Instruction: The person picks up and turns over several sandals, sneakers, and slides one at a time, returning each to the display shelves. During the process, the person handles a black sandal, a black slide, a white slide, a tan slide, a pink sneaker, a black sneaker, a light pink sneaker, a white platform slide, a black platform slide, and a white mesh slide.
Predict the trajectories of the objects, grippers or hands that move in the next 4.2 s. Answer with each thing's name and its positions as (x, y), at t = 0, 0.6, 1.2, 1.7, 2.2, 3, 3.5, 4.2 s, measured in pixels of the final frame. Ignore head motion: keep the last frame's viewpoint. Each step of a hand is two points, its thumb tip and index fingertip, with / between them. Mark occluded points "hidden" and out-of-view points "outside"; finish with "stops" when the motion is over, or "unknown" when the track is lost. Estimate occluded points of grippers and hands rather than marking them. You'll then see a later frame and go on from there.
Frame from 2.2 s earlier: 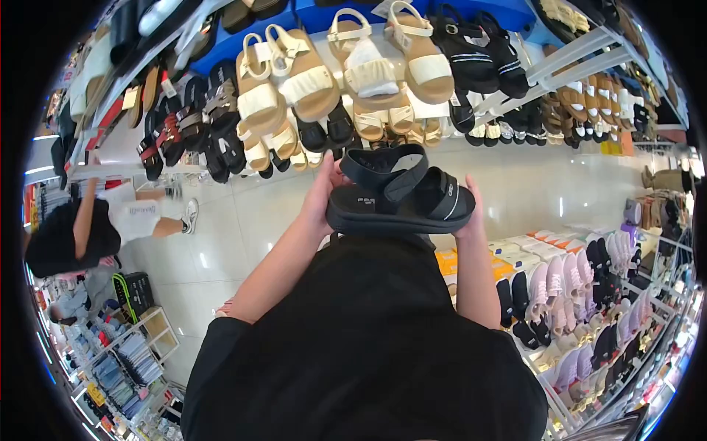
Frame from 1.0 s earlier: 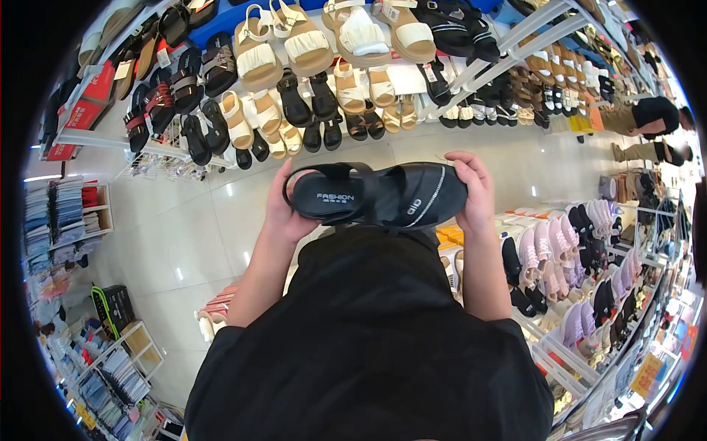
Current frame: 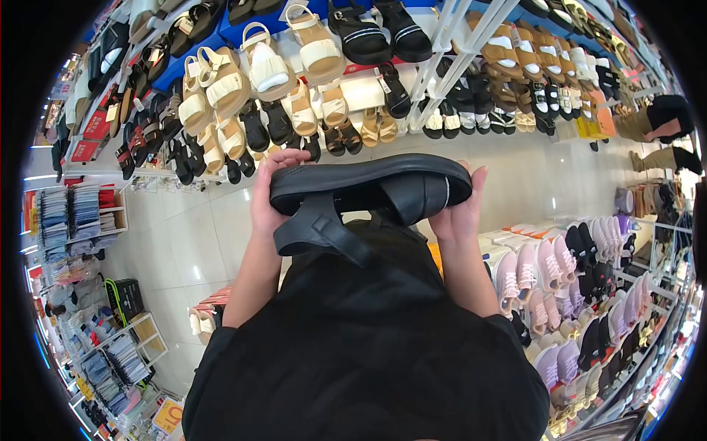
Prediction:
black ankle-strap sandal with silver logo: (370, 196) (408, 181) (378, 151) (338, 134) (334, 147) (367, 100) stops
left hand: (261, 161)/(297, 155) (308, 156)/(335, 159) (294, 143)/(317, 151) (295, 181)/(285, 139) (279, 137)/(297, 150) (252, 208)/(259, 212) (283, 197)/(289, 201) (294, 135)/(299, 139)
right hand: (485, 169)/(454, 169) (505, 152)/(480, 147) (471, 129)/(463, 134) (453, 104)/(409, 93) (393, 128)/(389, 133) (369, 97)/(370, 104) (380, 109)/(375, 112) (426, 43)/(424, 41)

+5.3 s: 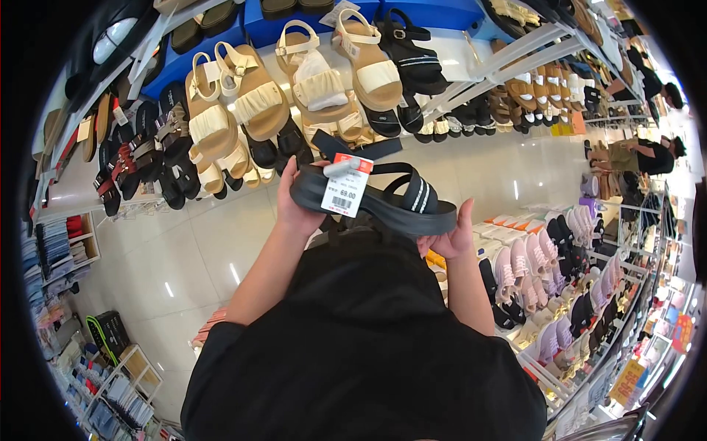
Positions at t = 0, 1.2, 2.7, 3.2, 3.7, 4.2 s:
black sandal with two rhinestone stripes: (373, 196) (447, 207) (511, 190) (497, 158) (479, 99) (452, 59)
left hand: (293, 159)/(327, 161) (379, 201)/(405, 187) (492, 203)/(507, 177) (459, 161)/(460, 123) (453, 118)/(446, 101) (420, 148)/(414, 144)
right hand: (473, 201)/(420, 208) (534, 204)/(498, 170) (571, 177)/(539, 160) (571, 161)/(546, 134) (502, 134)/(492, 130) (474, 81)/(465, 81)

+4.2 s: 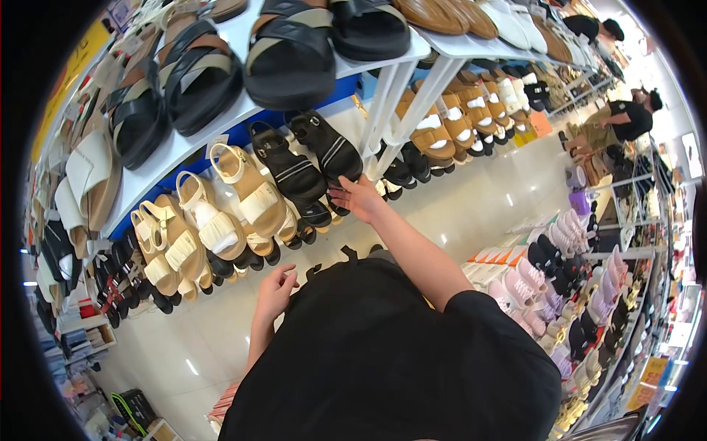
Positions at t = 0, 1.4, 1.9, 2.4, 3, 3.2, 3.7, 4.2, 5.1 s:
black block-heel sandal with gold ornament: hidden hidden hidden (464, 204) (411, 245) (398, 257) (401, 275) (411, 276) (408, 274)
left hand: (295, 275)/(295, 268) (357, 340)/(349, 342) (384, 343)/(378, 349) (368, 276)/(358, 274) (353, 240)/(379, 236) (328, 264)/(358, 253) (332, 280)/(352, 273) (374, 291)/(367, 268) (377, 307)/(387, 302)
right hand: (344, 174)/(342, 173) (426, 173)/(427, 174) (428, 155)/(426, 156) (485, 213)/(480, 213) (476, 227)/(445, 235) (470, 233)/(436, 246) (466, 258)/(443, 241) (495, 259)/(462, 242) (455, 271)/(455, 248)

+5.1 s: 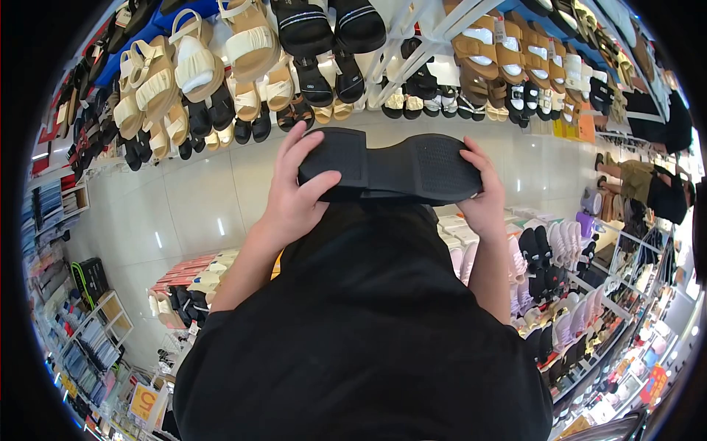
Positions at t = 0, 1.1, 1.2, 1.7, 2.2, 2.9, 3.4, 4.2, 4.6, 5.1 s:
black block-heel sandal with gold ornament: (389, 169) (481, 120) (483, 108) (455, 97) (453, 89) stops
left hand: (329, 185)/(340, 174) (427, 139)/(417, 149) (402, 168)/(395, 183) (398, 242)/(394, 255) (392, 202)/(384, 207) (422, 119)/(417, 115) (349, 155)/(347, 157) (464, 133)/(456, 132) (469, 155)/(461, 155) (438, 183)/(430, 179)
right hand: (450, 187)/(461, 154) (514, 131)/(511, 141) (504, 118)/(500, 127) (463, 81)/(459, 82) (480, 177)/(483, 178) (512, 160)/(509, 163) (518, 133)/(516, 137) (534, 173)/(532, 175) (601, 118)/(597, 118) (584, 37)/(579, 35)

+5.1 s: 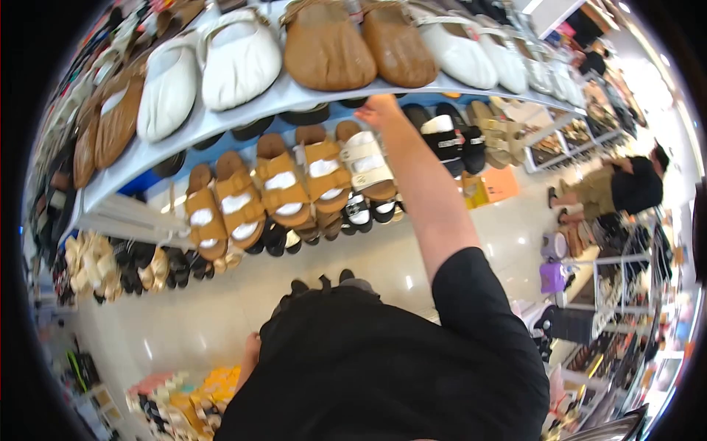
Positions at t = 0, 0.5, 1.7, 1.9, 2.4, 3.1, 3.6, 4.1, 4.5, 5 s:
black slide with white polka-dot strap: (353, 103) (368, 113) (412, 261) (420, 271) (419, 274) (410, 262) (394, 261) (402, 257) (388, 249) (379, 113)
left hand: (261, 338)/(259, 335) (247, 315)/(247, 315) (364, 266)/(361, 250) (384, 281)/(387, 260) (365, 279)/(366, 259) (355, 252)/(357, 242) (331, 252)/(345, 277) (345, 249)/(338, 230) (337, 238)/(332, 220) (290, 287)/(289, 277)
right hand: (367, 93)/(364, 94) (391, 105)/(385, 104) (462, 260)/(464, 232) (460, 259)/(465, 238) (466, 278)/(479, 275) (474, 246)/(455, 238) (457, 237)/(439, 259) (460, 262)/(452, 235) (441, 244)/(430, 243) (394, 128)/(384, 129)

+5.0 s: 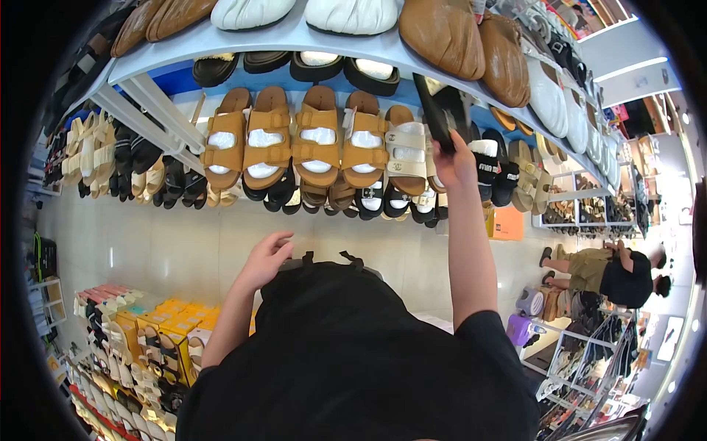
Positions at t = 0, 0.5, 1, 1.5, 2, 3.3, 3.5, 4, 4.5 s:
black slide with white polka-dot strap: (444, 112) (424, 94) (428, 87) stops
fuzzy black slide with white lettering: (503, 173) (503, 173) (503, 173) (503, 173) (503, 173) (530, 200) (516, 228) (523, 233) (515, 235)
left hand: (291, 245)/(293, 235) (294, 247)/(295, 240) (368, 248)/(364, 239) (329, 261)/(319, 258) (308, 300)/(298, 302) (341, 261)/(335, 262) (404, 244)/(396, 242) (508, 210)/(513, 211) (499, 239)/(490, 212)
right hand: (454, 132)/(443, 129) (428, 93)/(435, 95) (410, 299)/(411, 299) (423, 307)/(421, 309) (433, 289)/(431, 291) (542, 236)/(543, 229) (539, 258)/(534, 247) (560, 248)/(545, 231) (560, 245)/(544, 227)

